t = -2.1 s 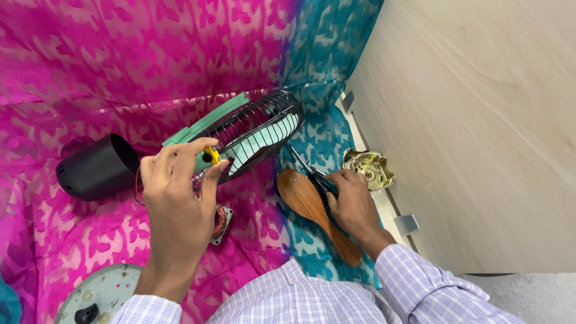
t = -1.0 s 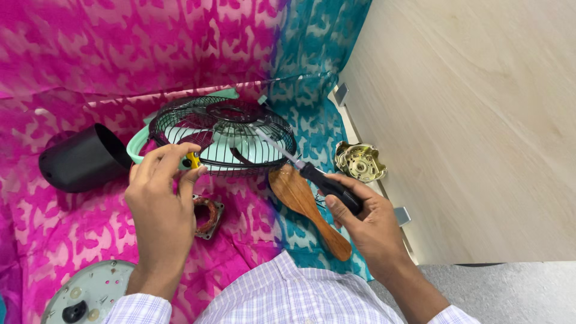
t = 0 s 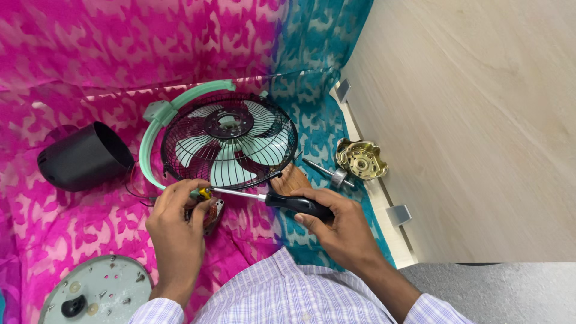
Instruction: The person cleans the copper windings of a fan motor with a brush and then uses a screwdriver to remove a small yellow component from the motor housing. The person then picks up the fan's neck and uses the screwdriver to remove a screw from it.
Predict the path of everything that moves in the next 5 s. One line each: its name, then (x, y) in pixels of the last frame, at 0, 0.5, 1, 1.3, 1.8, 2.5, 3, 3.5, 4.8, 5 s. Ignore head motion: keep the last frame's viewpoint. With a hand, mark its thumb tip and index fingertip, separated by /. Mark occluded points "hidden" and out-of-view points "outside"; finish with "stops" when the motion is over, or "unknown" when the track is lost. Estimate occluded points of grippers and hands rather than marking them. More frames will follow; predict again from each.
black-handled screwdriver: (279, 201) (278, 205) (279, 205) (279, 205) (278, 204) (279, 206) (280, 204) (277, 201) (273, 189) (273, 190)
left hand: (208, 200)/(207, 185) (215, 203)/(210, 190) (216, 203)/(214, 192) (217, 202)/(213, 193) (216, 204)/(214, 195) (216, 205)/(214, 195) (215, 205)/(214, 195) (213, 204)/(213, 194) (209, 204)/(209, 192) (208, 205)/(208, 192)
right hand: (296, 220)/(292, 196) (296, 222)/(289, 199) (297, 224)/(291, 200) (297, 222)/(291, 200) (297, 221)/(289, 197) (299, 222)/(290, 197) (299, 222)/(290, 198) (298, 202)/(299, 185) (301, 189)/(305, 177) (296, 185)/(303, 194)

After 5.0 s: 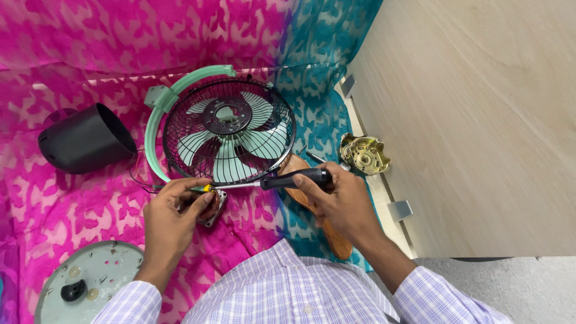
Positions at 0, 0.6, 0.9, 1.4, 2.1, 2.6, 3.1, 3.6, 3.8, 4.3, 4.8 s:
black-handled screwdriver: (275, 182) (273, 182) (271, 190) (271, 193) (275, 195) (272, 188) (269, 187) (271, 189) (272, 190) (271, 193) (282, 193)
right hand: (299, 178)/(306, 187) (297, 183)/(300, 175) (298, 170)/(301, 203) (294, 201)/(291, 177) (285, 213)/(289, 195) (288, 191)/(291, 181) (288, 191)/(290, 180) (289, 193)/(291, 182) (288, 193)/(290, 182) (288, 196)/(292, 189) (301, 187)/(307, 182)

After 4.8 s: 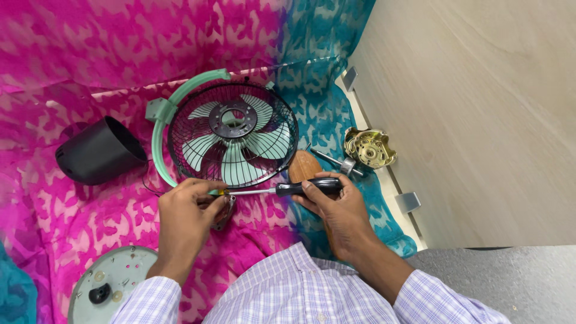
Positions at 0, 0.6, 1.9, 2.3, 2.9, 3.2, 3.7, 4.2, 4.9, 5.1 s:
black-handled screwdriver: (288, 189) (297, 178) (298, 177) (298, 178) (298, 180) (297, 179) (293, 182) (293, 172) stops
left hand: (223, 197)/(225, 184) (234, 192)/(231, 179) (233, 197)/(228, 185) (233, 195)/(229, 184) (232, 199)/(230, 185) (234, 200)/(232, 188) (230, 192)/(227, 180) stops
right hand: (307, 183)/(313, 176) (316, 171)/(324, 165) (317, 169)/(320, 165) (317, 170)/(321, 167) (320, 183)/(322, 166) (326, 166)/(329, 156) (321, 171)/(321, 160) (318, 168)/(318, 151) (324, 172)/(324, 158) (323, 169)/(324, 156)

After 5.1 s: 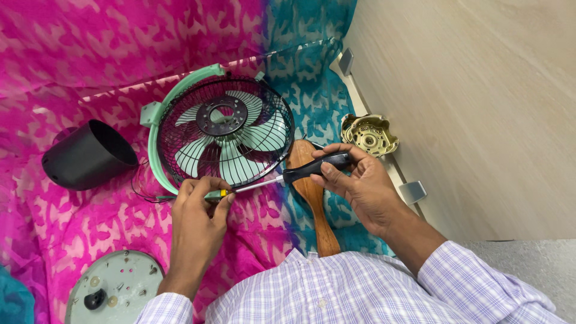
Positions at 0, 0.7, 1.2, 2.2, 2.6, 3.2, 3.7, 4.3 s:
black-handled screwdriver: (297, 173) (297, 173) (305, 173) (304, 172) (304, 173) (302, 170) (302, 178) (279, 187)
left hand: (231, 194)/(226, 186) (227, 199)/(225, 187) (233, 194)/(233, 183) (234, 194)/(231, 185) (229, 191)/(229, 178) (228, 191)/(228, 178) (232, 192)/(228, 180) (216, 195)/(203, 181)
right hand: (324, 166)/(325, 152) (324, 166)/(324, 155) (334, 164)/(334, 154) (332, 165)/(330, 154) (330, 169)/(327, 158) (327, 159)/(327, 164) (320, 186)/(321, 165) (293, 189)/(296, 192)

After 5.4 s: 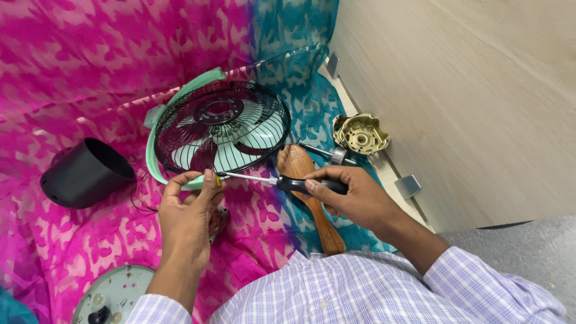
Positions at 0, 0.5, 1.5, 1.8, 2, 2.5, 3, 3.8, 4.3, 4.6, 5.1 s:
black-handled screwdriver: (290, 184) (294, 185) (297, 189) (298, 189) (300, 189) (302, 188) (303, 183) (302, 167) (307, 164) stops
caged fan head with mint green neck bracket: (220, 127) (221, 131) (222, 134) (223, 135) (224, 135) (224, 135) (225, 136) stops
left hand: (210, 173)/(200, 175) (205, 173)/(202, 176) (209, 184)/(206, 184) (212, 186)/(209, 186) (213, 185)/(211, 185) (215, 185)/(212, 185) (219, 187)/(216, 189) (225, 188)/(223, 190) stops
right hand: (308, 184)/(302, 188) (316, 190)/(308, 185) (316, 193)/(310, 188) (318, 193)/(312, 187) (320, 192)/(312, 186) (320, 191)/(313, 185) (312, 189)/(309, 179) (302, 173)/(301, 156) (333, 144)/(343, 136) (345, 146)/(343, 122) (351, 143)/(344, 122)

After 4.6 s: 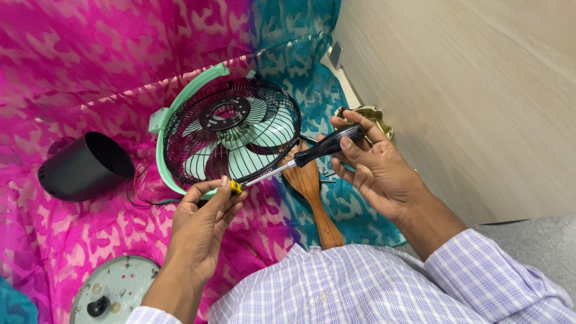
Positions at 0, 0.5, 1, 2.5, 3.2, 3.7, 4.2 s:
left hand: (226, 181)/(224, 184) (225, 184)/(224, 186) (226, 183)/(225, 185) (230, 187)/(228, 190) (231, 188)/(228, 191) (231, 189)/(224, 187) (235, 189)/(224, 186)
right hand: (347, 140)/(346, 115) (354, 137)/(347, 114) (359, 133)/(348, 116) (359, 140)/(347, 125) (358, 137)/(346, 132) (349, 148)/(343, 136) (354, 152)/(349, 142)

